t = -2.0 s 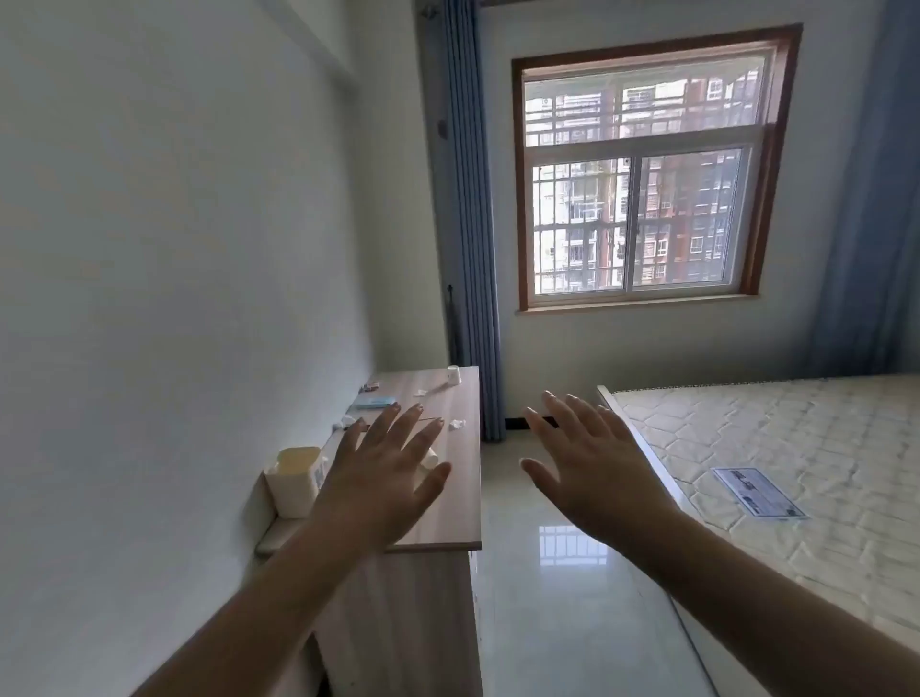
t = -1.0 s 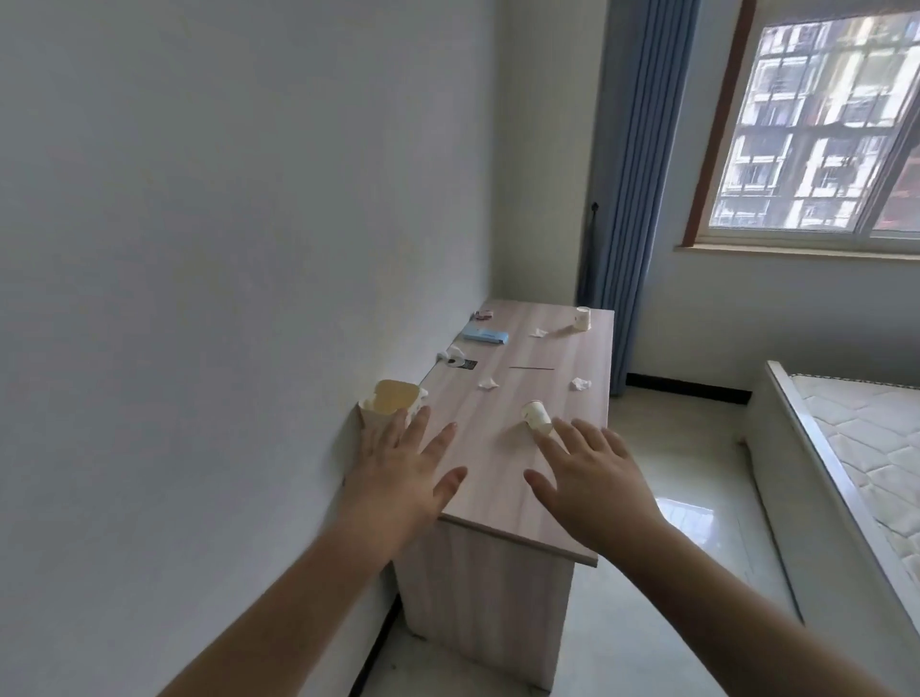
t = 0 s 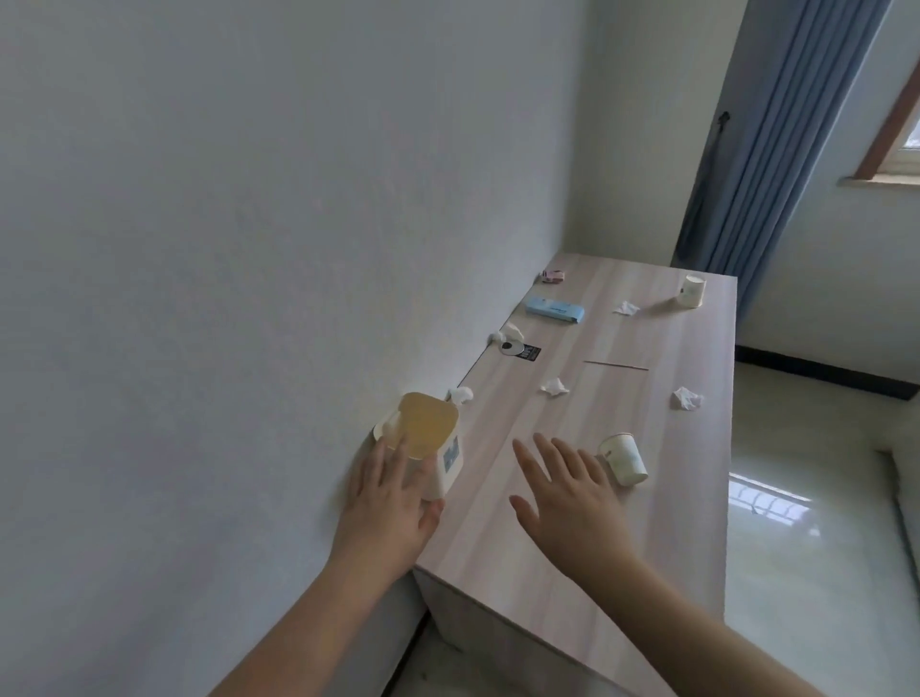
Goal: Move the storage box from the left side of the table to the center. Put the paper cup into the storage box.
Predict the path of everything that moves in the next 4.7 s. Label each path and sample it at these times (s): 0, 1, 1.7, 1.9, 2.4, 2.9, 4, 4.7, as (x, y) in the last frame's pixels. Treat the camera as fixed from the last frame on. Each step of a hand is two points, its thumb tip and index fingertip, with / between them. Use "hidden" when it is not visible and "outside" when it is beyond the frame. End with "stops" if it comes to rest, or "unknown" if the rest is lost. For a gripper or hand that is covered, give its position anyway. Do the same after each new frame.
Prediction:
cream plastic storage box: (427, 440) (422, 441) (445, 440) (465, 436) (492, 467) (518, 456) (809, 687) (688, 522)
left hand: (440, 492)/(430, 442) (392, 450)/(370, 439) (398, 453)/(402, 418) (402, 451)/(412, 415) (440, 432)/(441, 438) (472, 434)/(473, 438) (787, 649)/(781, 651) (670, 500)/(657, 502)
right hand: (510, 493)/(519, 436) (430, 418)/(457, 393) (461, 436)/(457, 420) (488, 443)/(481, 422) (518, 461)/(507, 434) (565, 454)/(559, 452) outside (857, 542)/(831, 533)

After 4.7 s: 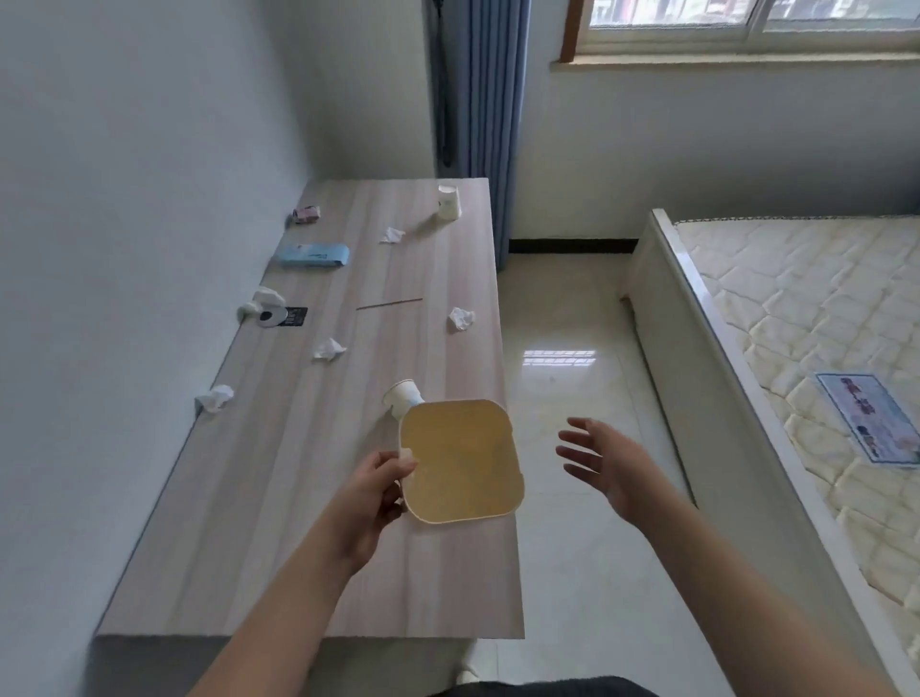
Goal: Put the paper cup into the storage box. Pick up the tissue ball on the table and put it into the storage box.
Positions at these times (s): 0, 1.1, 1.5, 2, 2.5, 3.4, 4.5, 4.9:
cream plastic storage box: (461, 461) (346, 495) (373, 469) (406, 467) (442, 503) (496, 475) (460, 359) (414, 335)
white paper cup: (405, 398) (402, 407) (405, 353) (428, 449) (452, 504) (522, 492) (483, 361) (435, 336)
left hand: (418, 468)/(419, 465) (320, 540)/(315, 549) (353, 505)/(345, 521) (393, 484)/(381, 509) (427, 527)/(410, 544) (465, 507)/(459, 510) (441, 385)/(441, 385) (398, 363)/(395, 363)
right hand: (584, 426)/(567, 425) (389, 414)/(399, 385) (398, 359)/(384, 323) (444, 480)/(381, 435) (466, 530)/(405, 486) (561, 405)/(541, 377) (529, 318)/(516, 299) (483, 309)/(468, 294)

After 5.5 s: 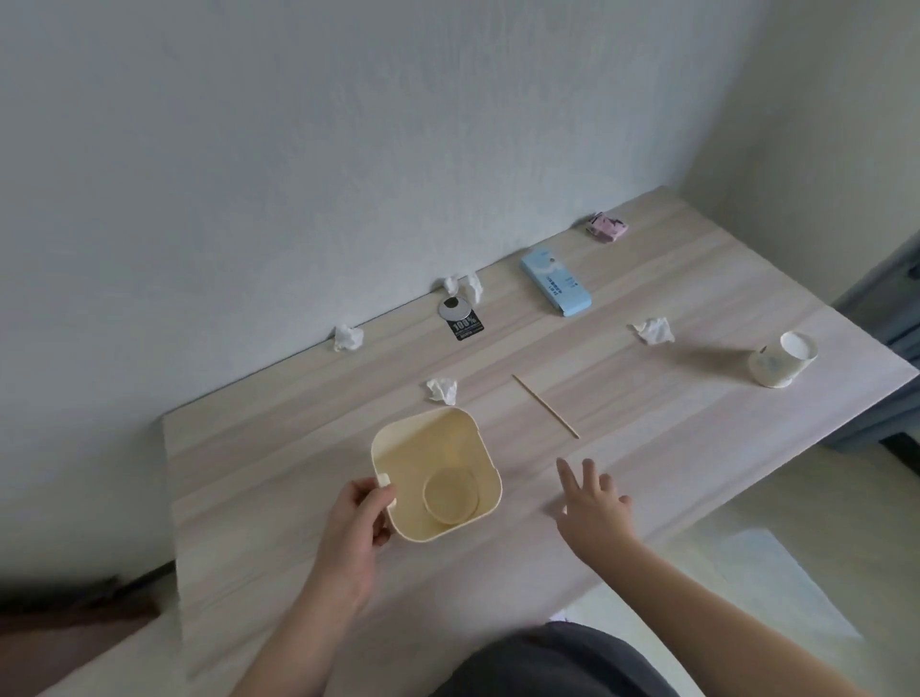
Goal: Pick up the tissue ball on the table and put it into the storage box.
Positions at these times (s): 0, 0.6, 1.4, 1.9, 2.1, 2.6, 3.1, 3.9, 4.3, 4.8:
cream plastic storage box: (437, 473) (442, 460) (368, 492) (356, 460) (340, 458) (306, 433) (303, 448) (369, 404) (405, 401) (416, 410)
white paper cup: (450, 493) (456, 475) (380, 500) (371, 465) (349, 461) (320, 436) (318, 451) hidden hidden (428, 427)
crumpled white tissue ball: (346, 338) (346, 338) (346, 338) (346, 338) (346, 338) (343, 339) (355, 362) (362, 436) hidden hidden
left hand: (391, 492)/(385, 491) (403, 480)/(399, 483) (329, 528)/(319, 526) (318, 491)/(311, 489) (298, 484)/(293, 483) (268, 464)/(261, 461) (268, 479)/(262, 478) (340, 437)/(334, 438) (369, 432)/(362, 433) (378, 430)/(369, 431)
right hand: (563, 509)/(562, 459) (577, 483)/(559, 476) (459, 388)/(437, 367) (447, 398)/(435, 384) (431, 380)/(418, 375) (347, 343)/(347, 340) (359, 359)/(351, 350) (373, 430)/(364, 429) (399, 443)/(385, 440) (455, 375)/(439, 373)

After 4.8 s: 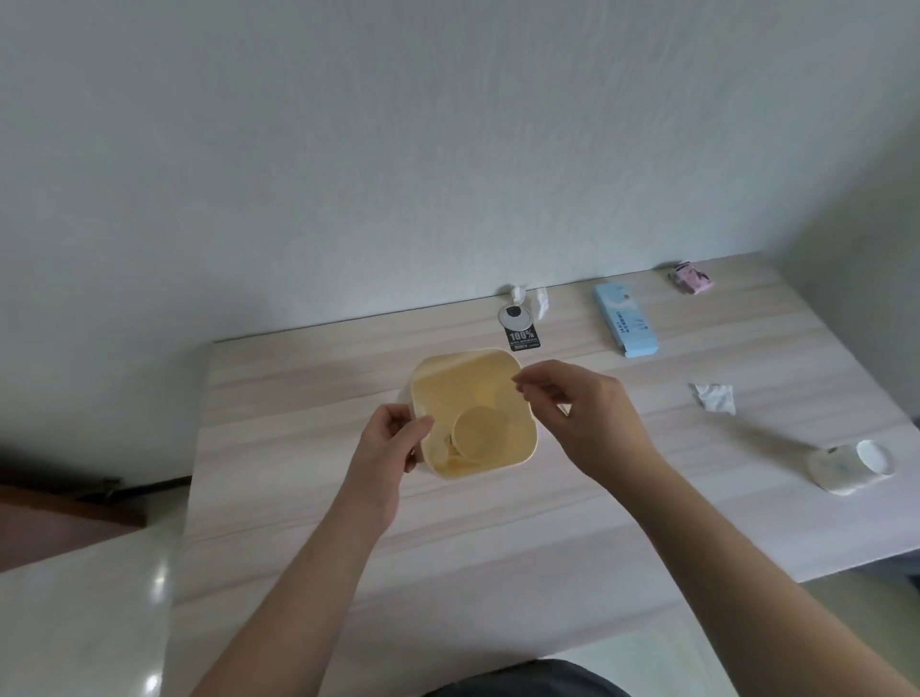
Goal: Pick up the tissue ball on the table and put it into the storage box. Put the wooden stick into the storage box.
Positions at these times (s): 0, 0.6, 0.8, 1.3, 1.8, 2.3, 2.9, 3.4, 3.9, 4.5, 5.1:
cream plastic storage box: (473, 412) (495, 378) (507, 351) (527, 323) (528, 321) (510, 328) (506, 344) (529, 358) (517, 396) (530, 425) (540, 418)
white paper cup: (480, 433) (502, 399) (519, 370) (540, 336) (538, 332) (524, 338) (518, 354) hidden hidden (538, 447) (554, 438)
twisted white tissue piece: (540, 303) (540, 303) (540, 303) (540, 303) (537, 325) hidden hidden (542, 364) hidden hidden hidden
small white tissue ball: (517, 293) (517, 293) (517, 293) (517, 293) (517, 293) (507, 303) (531, 287) (531, 343) hidden hidden hidden
left hand: (430, 421)/(421, 419) (453, 382)/(446, 381) (469, 358)/(462, 358) (503, 330)/(487, 335) (503, 329)/(489, 334) (489, 337)/(472, 344) (482, 356)/(468, 360) (505, 368)/(491, 371) (478, 418)/(470, 417) (486, 439)/(475, 433) (497, 434)/(492, 429)
right hand: (531, 390)/(516, 384) (575, 348)/(568, 327) (577, 325)/(570, 304) (557, 302)/(545, 281) (554, 316)/(540, 314) (527, 305)/(515, 297) (536, 297)/(540, 286) (555, 351)/(537, 344) (540, 416)/(491, 414) (646, 398)/(632, 393) (596, 456)/(598, 434)

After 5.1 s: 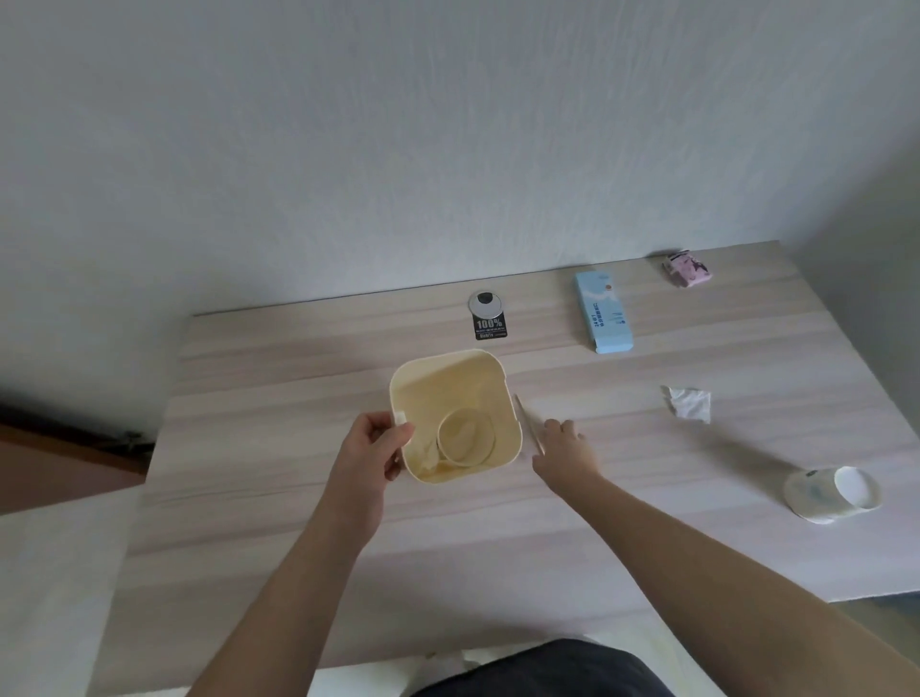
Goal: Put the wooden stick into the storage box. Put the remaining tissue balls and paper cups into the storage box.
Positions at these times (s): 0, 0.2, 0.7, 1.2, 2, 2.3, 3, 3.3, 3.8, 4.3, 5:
cream plastic storage box: (456, 415) (461, 414) (473, 417) (502, 419) (505, 420) (513, 413) (567, 420) (600, 429) (641, 403) (663, 389) (675, 403)
white paper cup: (467, 437) (473, 435) (487, 437) (512, 438) (514, 437) (522, 433) (572, 445) (600, 456) (645, 425) (670, 410) (682, 424)
thin wooden stick: (538, 441) (534, 429) (568, 401) (552, 406) (511, 451) (497, 466) (544, 472) (566, 475) (614, 450) (648, 436) (658, 452)
crumpled white tissue ball: (690, 404) (690, 404) (690, 404) (690, 404) (690, 404) (690, 404) (690, 404) (690, 404) (690, 404) (684, 401) (754, 363)
left hand: (407, 428)/(402, 424) (419, 427)/(408, 424) (431, 431)/(425, 429) (457, 430)/(449, 428) (469, 432)/(458, 431) (468, 427)/(459, 423) (519, 419)/(514, 415) (546, 423)/(542, 417) (601, 397)/(585, 395) (623, 388)/(607, 386) (637, 404)/(619, 402)
right hand: (543, 456)/(551, 433) (553, 444)/(549, 430) (572, 418)/(571, 419) (594, 412)/(596, 418) (525, 395)/(518, 393) (596, 355)/(591, 349) (694, 443)/(695, 411) (705, 467)/(709, 434) (709, 426)/(707, 392) (707, 423)/(684, 403) (759, 371)/(764, 365)

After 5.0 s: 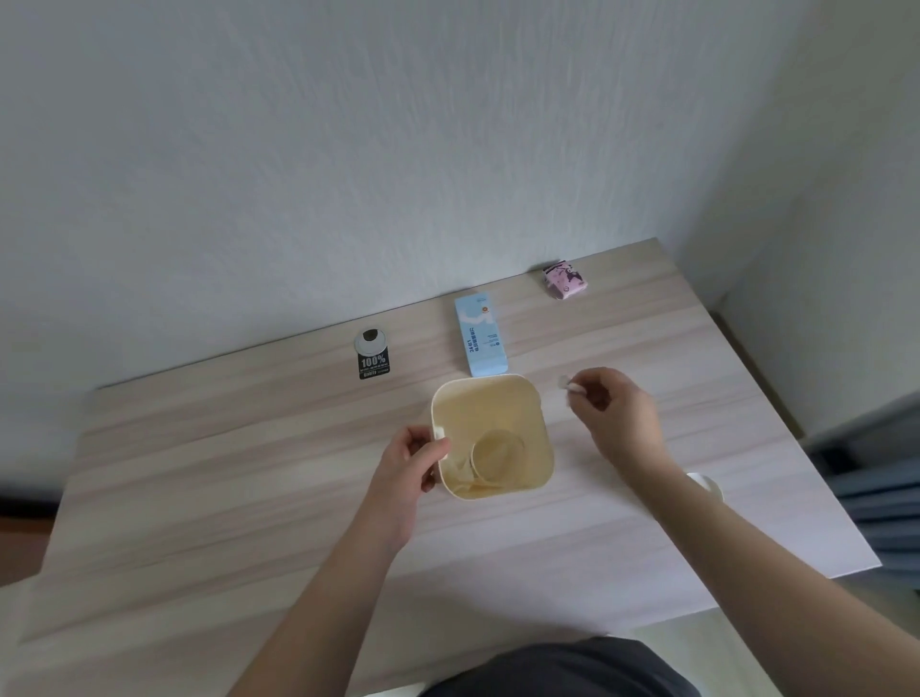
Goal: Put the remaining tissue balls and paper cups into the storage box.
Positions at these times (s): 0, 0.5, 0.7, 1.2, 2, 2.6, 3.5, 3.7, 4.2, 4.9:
cream plastic storage box: (492, 437) (462, 463) (439, 483) (434, 498) (559, 496) (575, 470) (554, 450) (541, 451) (517, 464) (480, 499)
white paper cup: (499, 457) (467, 488) (460, 498) (441, 523) (562, 523) (581, 493) (563, 475) (550, 476) (528, 492) (484, 525)
thin wooden stick: (483, 487) hidden hidden hidden (539, 549) (568, 522) hidden hidden hidden hidden
crumpled white tissue ball: (569, 385) (444, 442) (414, 469) hidden hidden hidden hidden hidden hidden hidden
white paper cup: (704, 486) (704, 486) (704, 486) (704, 486) (704, 486) (682, 495) (698, 401) (683, 410) (619, 466) (490, 486)
left hand: (447, 445)/(442, 442) (422, 473)/(417, 468) (395, 494)/(393, 487) (385, 503)/(389, 494) (508, 492)/(506, 484) (531, 471)/(519, 465) (511, 454)/(501, 447) (497, 456)/(488, 449) (471, 473)/(464, 465) (442, 495)/(431, 489)
right hand: (573, 393)/(572, 388) (457, 453)/(444, 442) (420, 479)/(408, 448) (478, 504)/(463, 491) (675, 531)/(688, 461) (689, 504)/(697, 463) (726, 411)/(683, 404) (708, 418)/(661, 397) (622, 462)/(595, 380) (470, 520)/(484, 419)

